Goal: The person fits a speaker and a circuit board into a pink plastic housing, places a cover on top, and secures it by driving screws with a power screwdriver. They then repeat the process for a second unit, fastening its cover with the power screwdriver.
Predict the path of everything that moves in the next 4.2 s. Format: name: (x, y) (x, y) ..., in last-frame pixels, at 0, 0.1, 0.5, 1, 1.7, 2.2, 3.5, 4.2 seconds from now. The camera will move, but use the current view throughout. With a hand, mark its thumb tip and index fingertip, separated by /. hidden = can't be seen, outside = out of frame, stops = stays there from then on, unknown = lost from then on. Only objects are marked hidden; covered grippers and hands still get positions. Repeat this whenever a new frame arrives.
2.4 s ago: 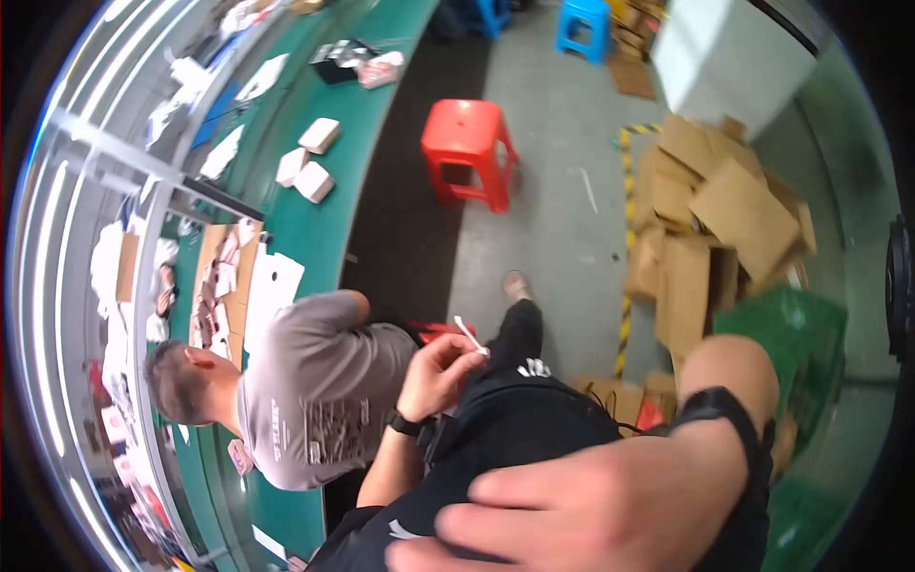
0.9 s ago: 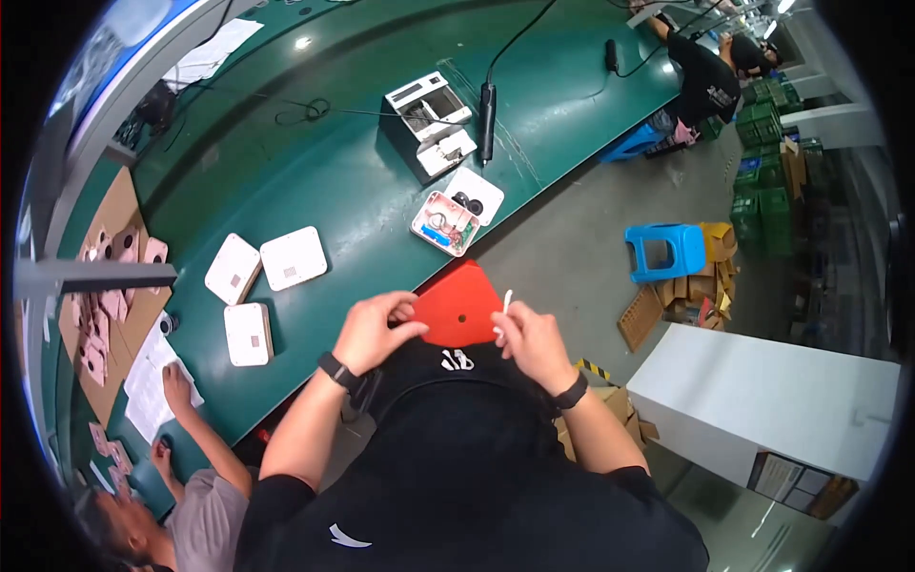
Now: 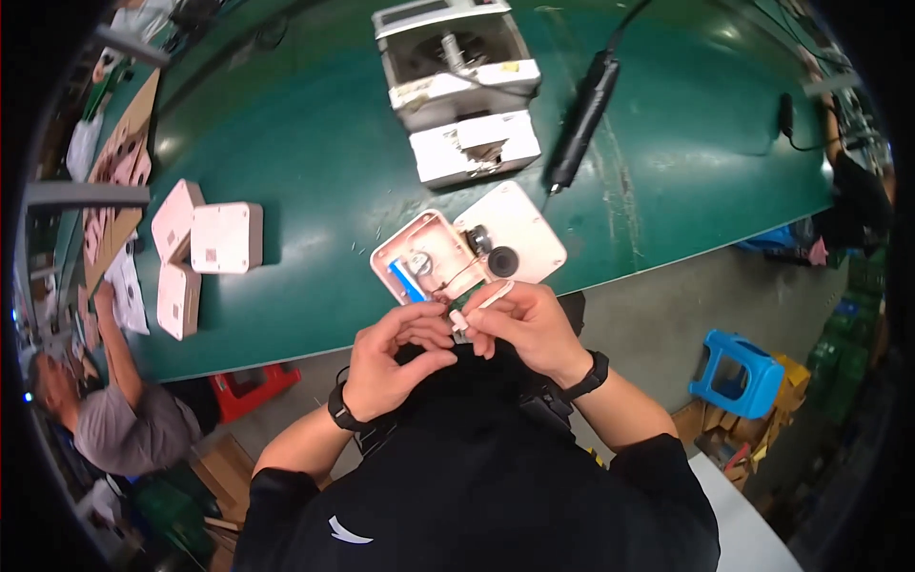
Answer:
small pink plastic lever: (480, 306) (460, 321) (388, 338) (401, 328) (424, 321) (480, 286) hidden hidden
pink housing with battery and circuit board: (427, 265) (427, 265) (441, 268) (469, 257) (500, 239) (554, 219) (516, 231) (508, 235)
left hand: (450, 355)/(442, 311) (437, 355)/(431, 318) (374, 330)/(376, 312) (388, 319)/(392, 299) (420, 310)/(423, 288) (477, 294)/(473, 273) (469, 300)/(470, 288) (466, 313)/(461, 298)
right hand: (472, 316)/(463, 314) (445, 337)/(435, 328) (456, 242)/(450, 218) (468, 212)/(475, 200) (478, 194)/(475, 193) (534, 165)/(505, 174) (475, 200)/(457, 188) (469, 206)/(450, 198)

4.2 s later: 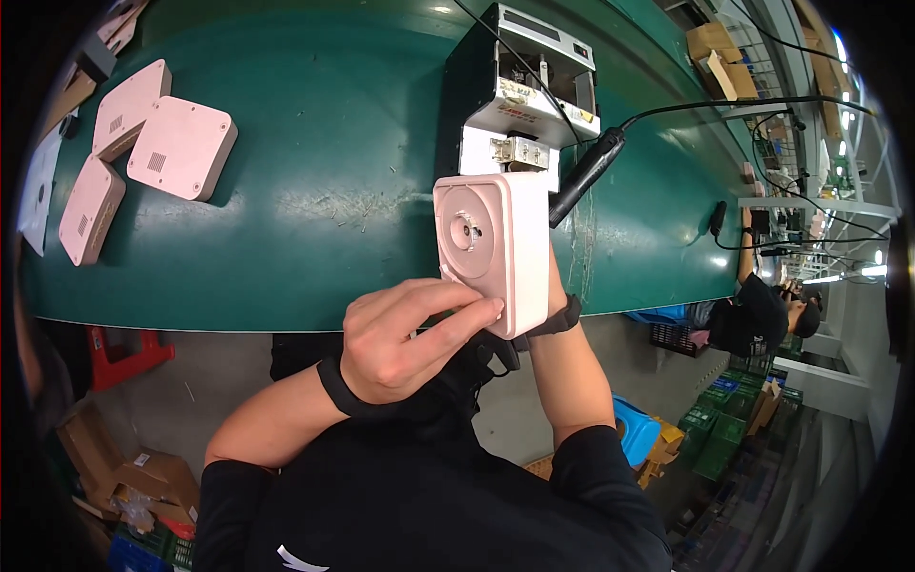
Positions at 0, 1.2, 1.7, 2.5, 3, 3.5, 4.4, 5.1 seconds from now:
pink housing with battery and circuit board: (493, 253) (427, 245) (396, 254) (385, 250) (380, 248) (393, 246) stops
pink cover with speaker grille: (513, 262) (513, 262) (513, 262) (513, 262) (513, 262) (479, 256) (483, 264) (483, 264)
round black wired speaker: hidden hidden hidden hidden (445, 255) (445, 255) (449, 260) (465, 261)
left hand: (472, 317)/(492, 299) (408, 330)/(390, 281) (371, 300)/(373, 277) (361, 300)/(359, 274) (349, 298)/(325, 255) (338, 299)/(310, 247) (391, 316)/(375, 220) (401, 327)/(391, 229)
right hand: (483, 214)/(460, 200) (451, 202)/(452, 204) (431, 204)/(443, 218) (424, 202)/(436, 215) (492, 197)/(503, 194) (522, 272)/(533, 268) (463, 276)/(470, 240) (473, 276)/(469, 235)

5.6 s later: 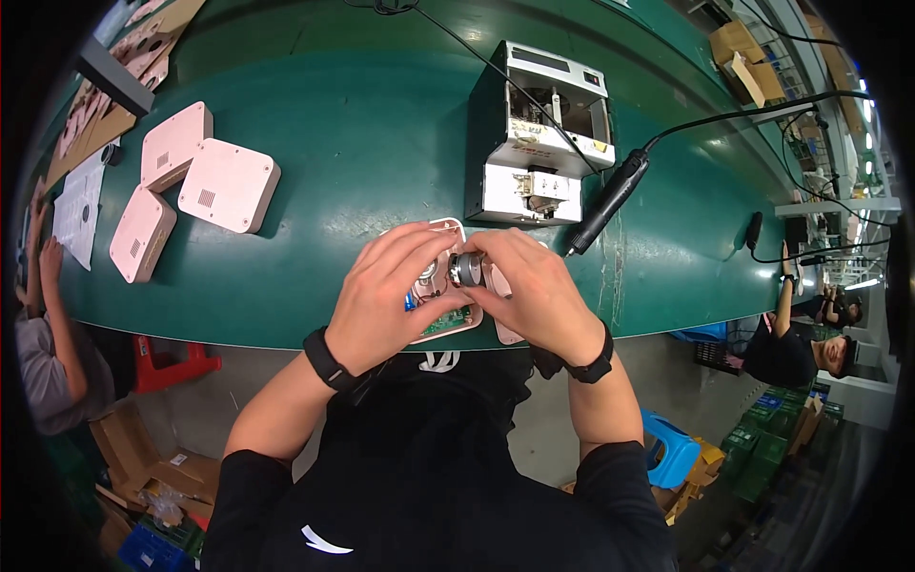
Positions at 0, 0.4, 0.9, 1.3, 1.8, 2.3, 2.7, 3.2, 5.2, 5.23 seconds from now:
round black wired speaker: (466, 269) (465, 265) (463, 260) (439, 255) (441, 256) (432, 248) stops
left hand: (450, 298)/(449, 234) (453, 290)/(457, 226) (455, 291)/(457, 229) (447, 280)/(451, 233) (445, 281)/(442, 237) (423, 268)/(432, 231) (427, 271)/(437, 233) stops
right hand: (476, 289)/(468, 245) (473, 282)/(466, 239) (479, 280)/(469, 244) (480, 264)/(482, 222) (450, 282)/(456, 239) (468, 280)/(484, 247) (457, 297)/(466, 264) (455, 299)/(466, 264) (453, 255)/(457, 252) (453, 255)/(457, 252)

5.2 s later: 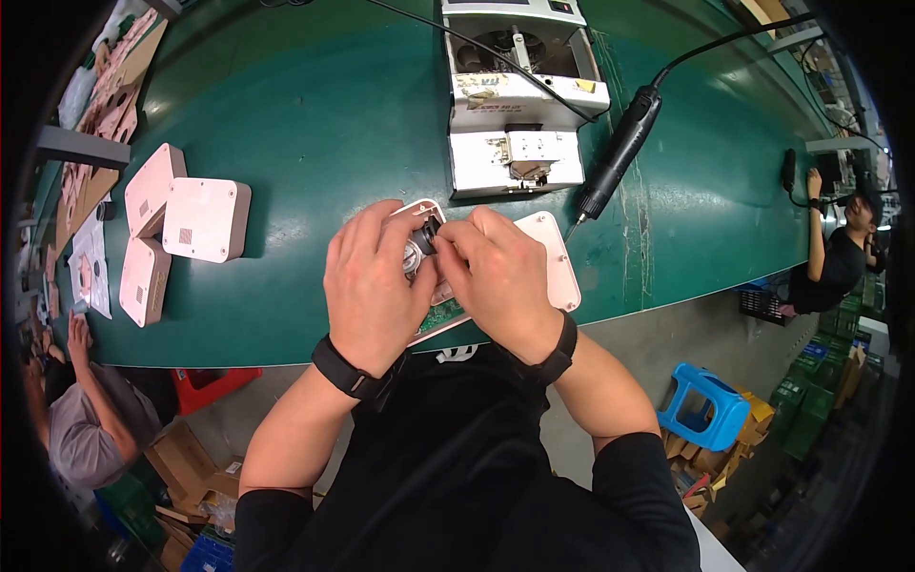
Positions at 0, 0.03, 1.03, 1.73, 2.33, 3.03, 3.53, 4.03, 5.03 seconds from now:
pink housing with battery and circuit board: (426, 275) (426, 274) (427, 272) (429, 272) (428, 270) (427, 271) (426, 272) (420, 274) (403, 274)
left hand: (421, 260)/(418, 218) (421, 260)/(418, 217) (420, 257)/(416, 215) (416, 259)/(413, 219) (416, 254)/(415, 216) (420, 255)/(418, 216) (423, 244)/(419, 225) (422, 248)/(420, 221) (400, 257)/(387, 222)
right hand: (443, 242)/(447, 239) (443, 242)/(447, 238) (446, 240)/(447, 235) (452, 261)/(454, 231) (455, 277)/(437, 237) (519, 249)/(502, 216) (566, 300)/(580, 277) (568, 287)/(582, 283) (588, 291)/(589, 298)

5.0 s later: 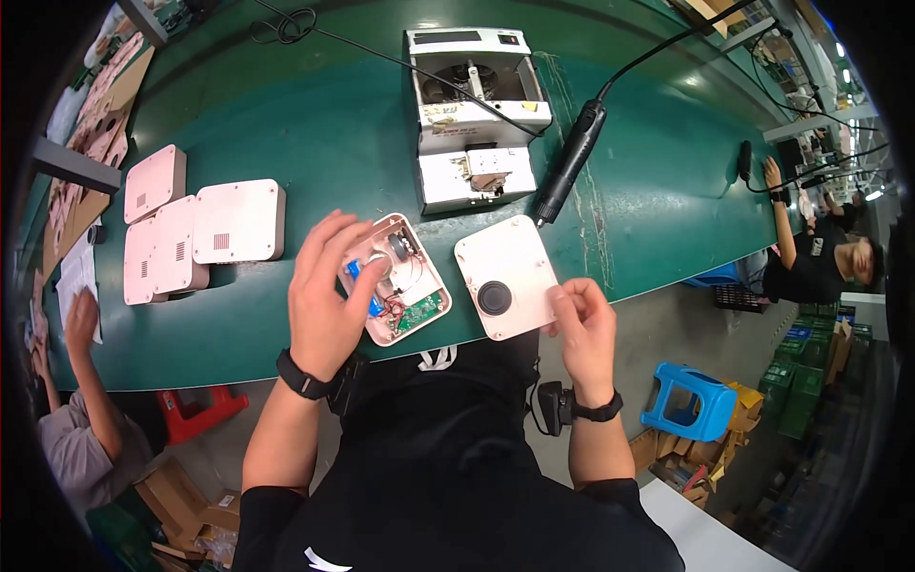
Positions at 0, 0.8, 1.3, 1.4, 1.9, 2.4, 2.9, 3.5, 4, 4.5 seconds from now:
pink cover with speaker grille: (509, 277) (354, 294) (404, 271) (416, 268) (450, 265) (457, 281) (393, 263) (388, 214) (358, 277) (358, 275)
left hand: (380, 267)/(368, 236) (247, 279)/(351, 228) (286, 279)/(340, 219) (299, 282)/(333, 223) (336, 271)/(311, 226) (359, 247)/(353, 224) (346, 293)/(309, 205) (456, 319)/(312, 100) (371, 358)/(331, 205) (365, 358)/(337, 213)
right hand: (552, 289)/(553, 296) (387, 382)/(404, 305) (430, 352)/(417, 268) (448, 339)/(423, 266) (455, 345)/(480, 254) (454, 360)/(478, 271) (411, 341)/(467, 258) (434, 297)/(504, 201) (450, 320)/(486, 249) (411, 339)/(442, 273)

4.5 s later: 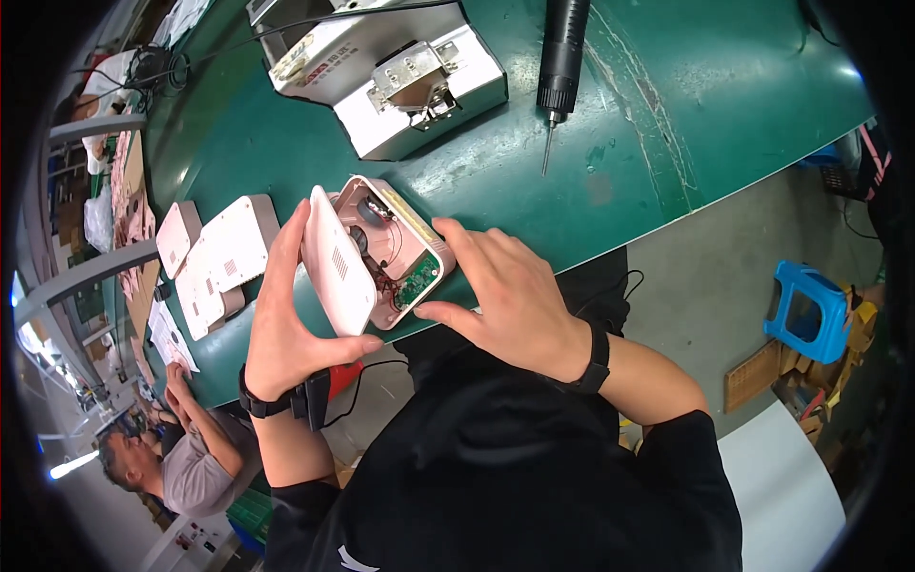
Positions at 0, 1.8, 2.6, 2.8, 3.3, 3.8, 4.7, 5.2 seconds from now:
pink housing with battery and circuit board: (392, 250) hidden (392, 249) (391, 250) (382, 255) (386, 255) (365, 254) (390, 281)
pink cover with speaker grille: (337, 263) (358, 259) (361, 258) (362, 256) (374, 255) (379, 255) (353, 257) (386, 313)
left hand: (377, 344)/(302, 204) (381, 345)/(332, 199) (384, 341)/(337, 198) (383, 340)/(333, 200) (388, 332)/(344, 196) (402, 334)/(348, 194) (338, 294)/(316, 226) (388, 330)/(330, 269)

